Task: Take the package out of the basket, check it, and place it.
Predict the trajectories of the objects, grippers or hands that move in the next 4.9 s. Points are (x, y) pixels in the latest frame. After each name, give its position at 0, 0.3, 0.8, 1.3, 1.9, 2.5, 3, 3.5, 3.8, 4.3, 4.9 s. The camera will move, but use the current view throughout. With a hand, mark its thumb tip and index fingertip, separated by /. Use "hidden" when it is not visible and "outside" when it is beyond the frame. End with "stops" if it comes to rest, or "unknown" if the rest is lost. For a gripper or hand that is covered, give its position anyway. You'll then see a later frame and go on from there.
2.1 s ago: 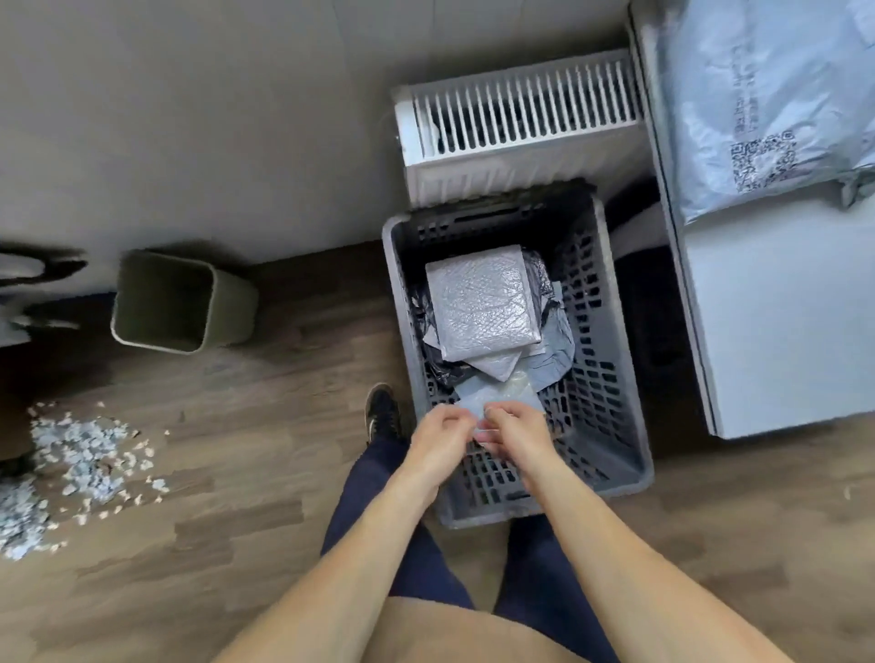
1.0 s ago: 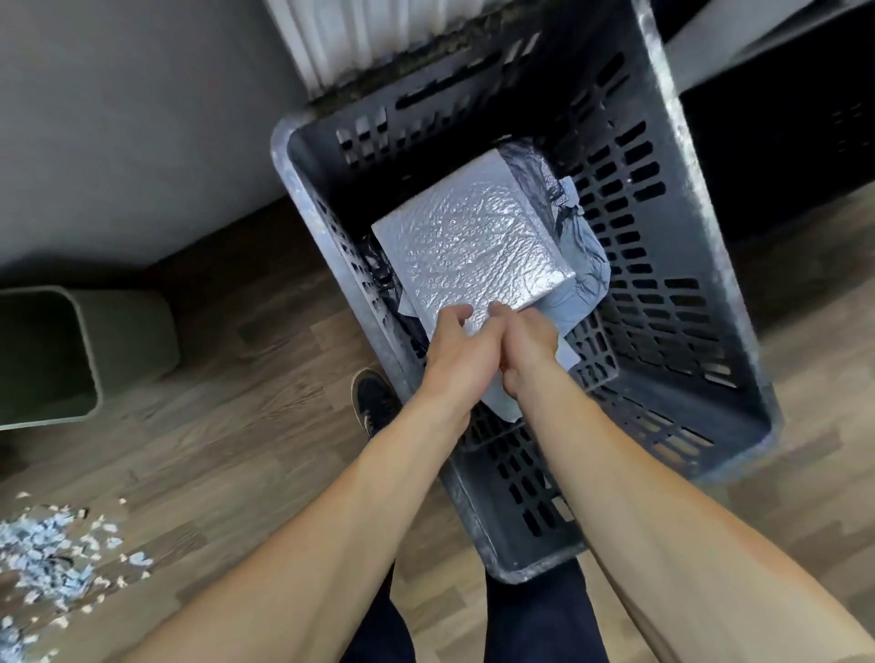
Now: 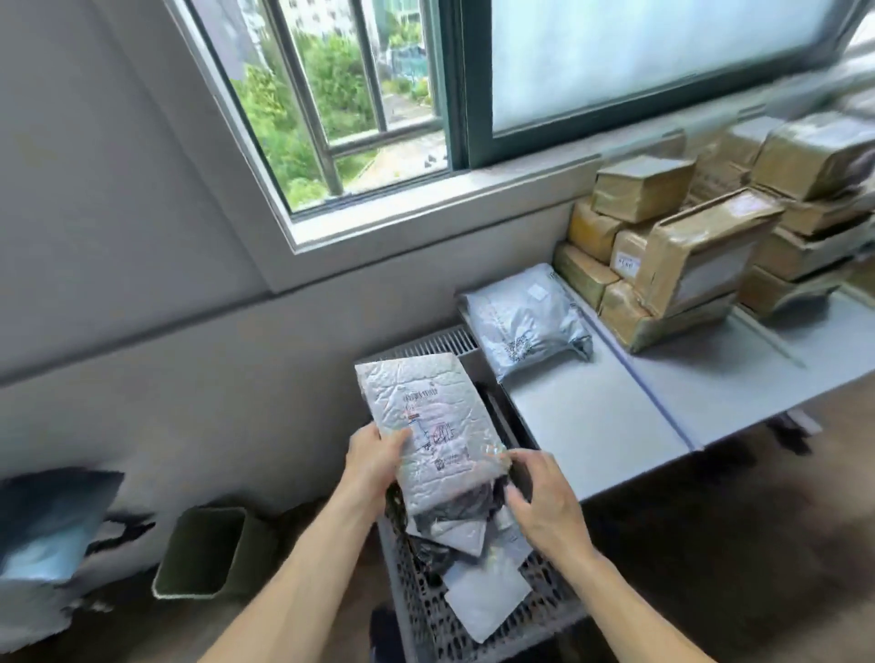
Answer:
silver padded mailer marked 4415: (431, 429) (418, 320) outside outside outside outside hidden outside outside outside outside
left hand: (414, 436)/(418, 428) (380, 334)/(387, 322) outside unknown
right hand: (509, 491)/(504, 457) (502, 333)/(504, 322) outside unknown

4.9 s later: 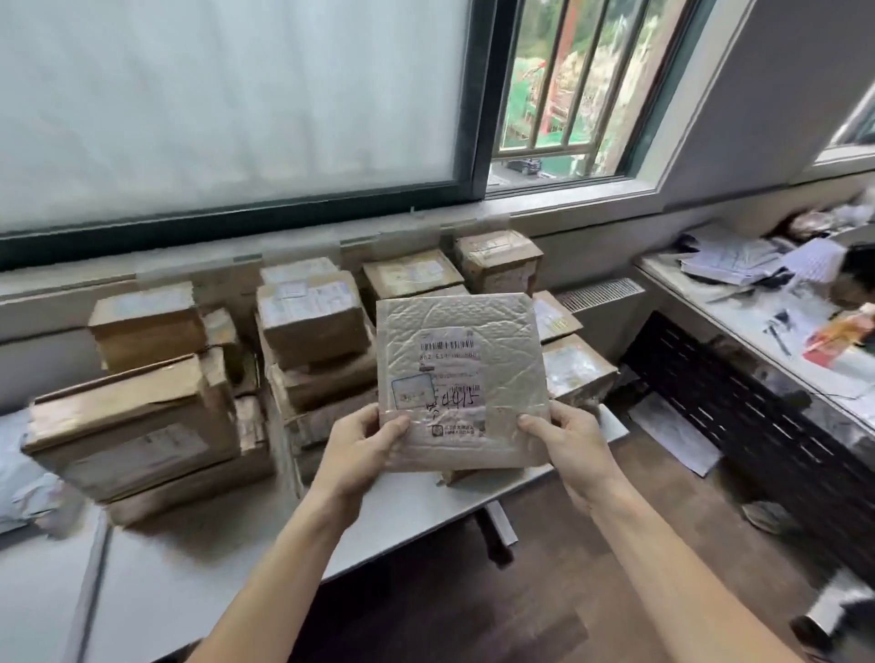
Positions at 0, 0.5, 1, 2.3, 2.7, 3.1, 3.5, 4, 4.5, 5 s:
silver padded mailer marked 4415: (462, 381) (547, 378) (544, 361) (512, 338) (512, 338) (512, 338) (512, 338) hidden hidden hidden
left hand: (402, 421)/(412, 418) (550, 390)/(552, 392) (564, 359)/(567, 366) (557, 363)/(537, 361) (606, 477)/(595, 475) (605, 615)/(593, 603) outside outside unknown
right hand: (522, 417)/(521, 433) (617, 382)/(631, 389) (613, 353)/(620, 369) (613, 345)/(610, 343) (642, 436)/(633, 433) (634, 551)/(627, 553) outside outside outside outside

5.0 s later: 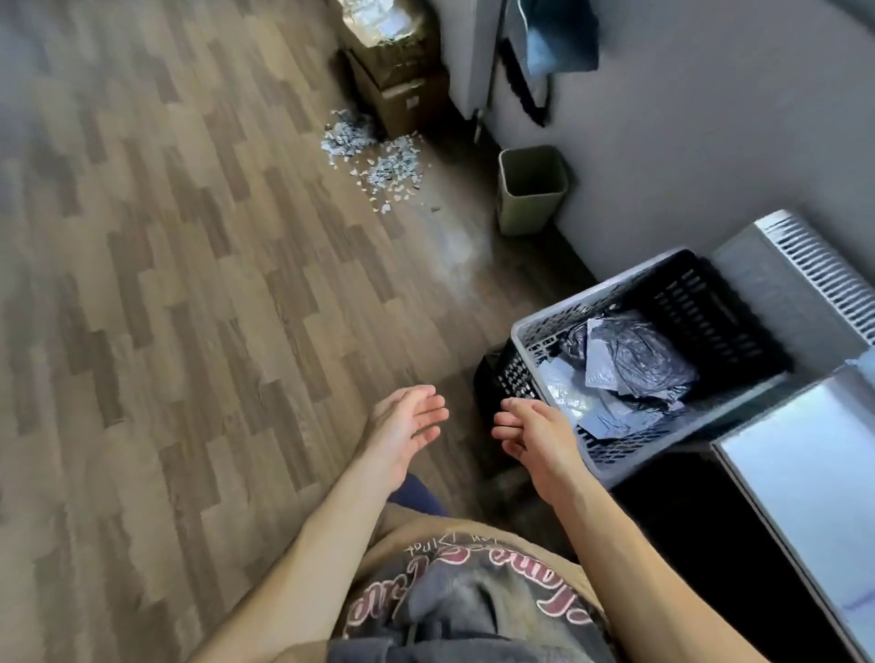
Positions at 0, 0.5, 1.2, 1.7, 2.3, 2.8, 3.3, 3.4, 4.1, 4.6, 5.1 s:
black plastic mailer bag: (640, 354) (640, 354) (640, 354) (654, 351) (633, 369) (632, 361) (648, 360) (666, 356) (689, 333) (664, 302) (667, 310)
silver padded mailer marked 6397: (599, 364) (599, 364) (599, 364) (599, 364) (599, 364) (599, 364) (599, 364) (599, 364) (639, 352) (625, 383) (602, 402)
left hand: (427, 392)/(435, 393) (516, 288)/(523, 295) (633, 267)/(630, 278) (661, 328)/(661, 327) (613, 367)/(656, 350) (619, 348)/(657, 348) (651, 342)/(663, 353) (671, 330)/(672, 340) (686, 291)/(683, 323) (702, 260)/(713, 284) (705, 255)/(716, 282)
right hand: (507, 405)/(500, 405) (566, 340)/(556, 340) (647, 316)/(642, 312) (647, 367)/(646, 370) (639, 378)/(637, 382) (652, 372)/(641, 368) (652, 380)/(645, 379) (660, 376)/(659, 386) (656, 363)/(672, 370) (629, 395)/(627, 393) (639, 371)/(630, 370)

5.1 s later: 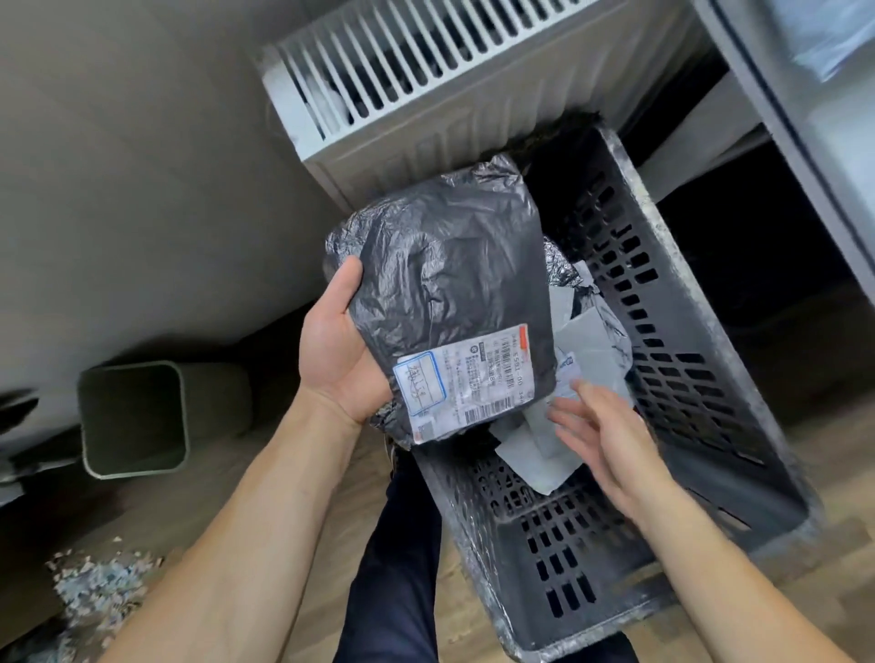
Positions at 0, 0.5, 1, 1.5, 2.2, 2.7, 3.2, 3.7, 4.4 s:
black plastic mailer bag: (444, 298) (560, 379) hidden hidden hidden hidden hidden hidden hidden
left hand: (367, 266)/(435, 256) (145, 264)/(477, 177) unknown
right hand: (580, 387)/(565, 387) outside unknown

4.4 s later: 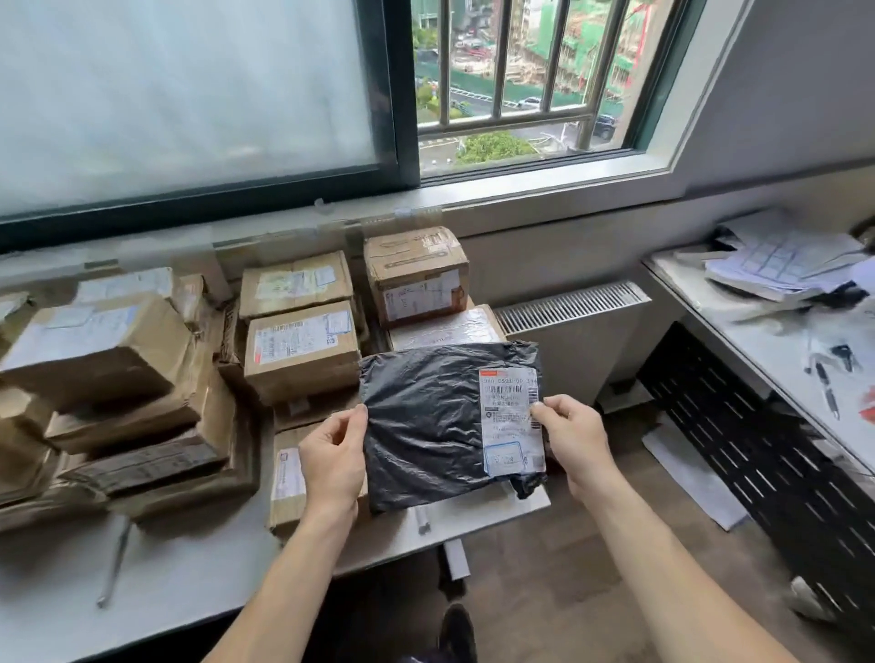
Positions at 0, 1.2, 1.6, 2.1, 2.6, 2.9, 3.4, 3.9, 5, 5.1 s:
black plastic mailer bag: (451, 424) (450, 367) (448, 365) (445, 351) (445, 351) (445, 351) (445, 351) hidden hidden hidden
left hand: (363, 407)/(375, 416) (402, 359)/(381, 341) (408, 358)/(376, 346) (400, 389)/(390, 373) (350, 562)/(346, 539) outside outside unknown
right hand: (536, 409)/(529, 417) (504, 334)/(500, 339) (504, 338)/(504, 335) (521, 377)/(519, 370) (467, 500)/(459, 489) outside outside outside outside outside

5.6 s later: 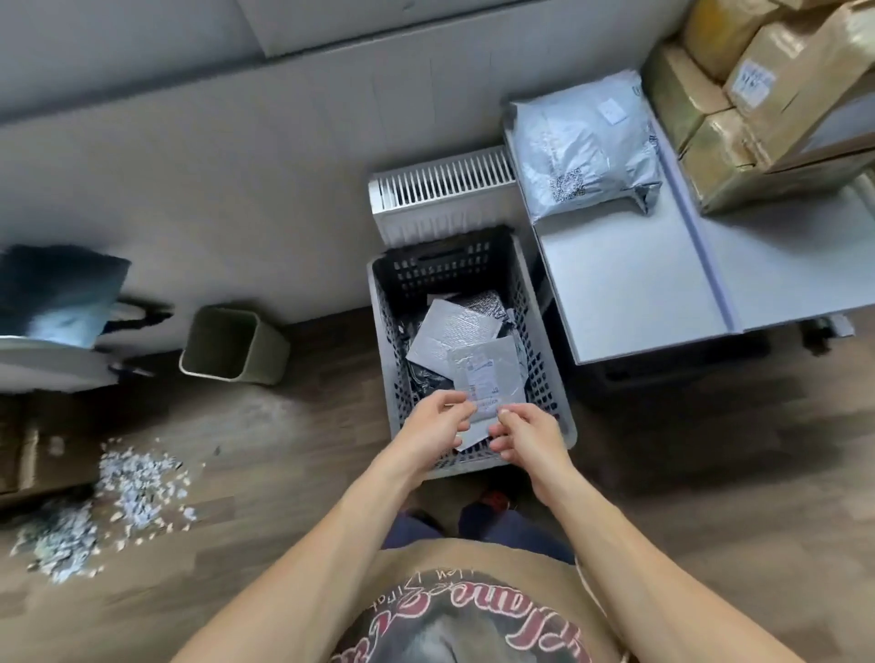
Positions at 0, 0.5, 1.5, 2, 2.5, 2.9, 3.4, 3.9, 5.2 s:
silver padded mailer marked 6397: (487, 376) (487, 376) (480, 361) (487, 288) outside hidden hidden hidden (583, 449)
left hand: (471, 404)/(469, 397) (457, 369)/(458, 368) (460, 360)/(453, 367) (455, 292)/(466, 293) (438, 109)/(391, 97) outside unknown
right hand: (505, 417)/(496, 413) (485, 381)/(482, 377) (473, 388)/(474, 384) (466, 297)/(465, 292) outside outside unknown

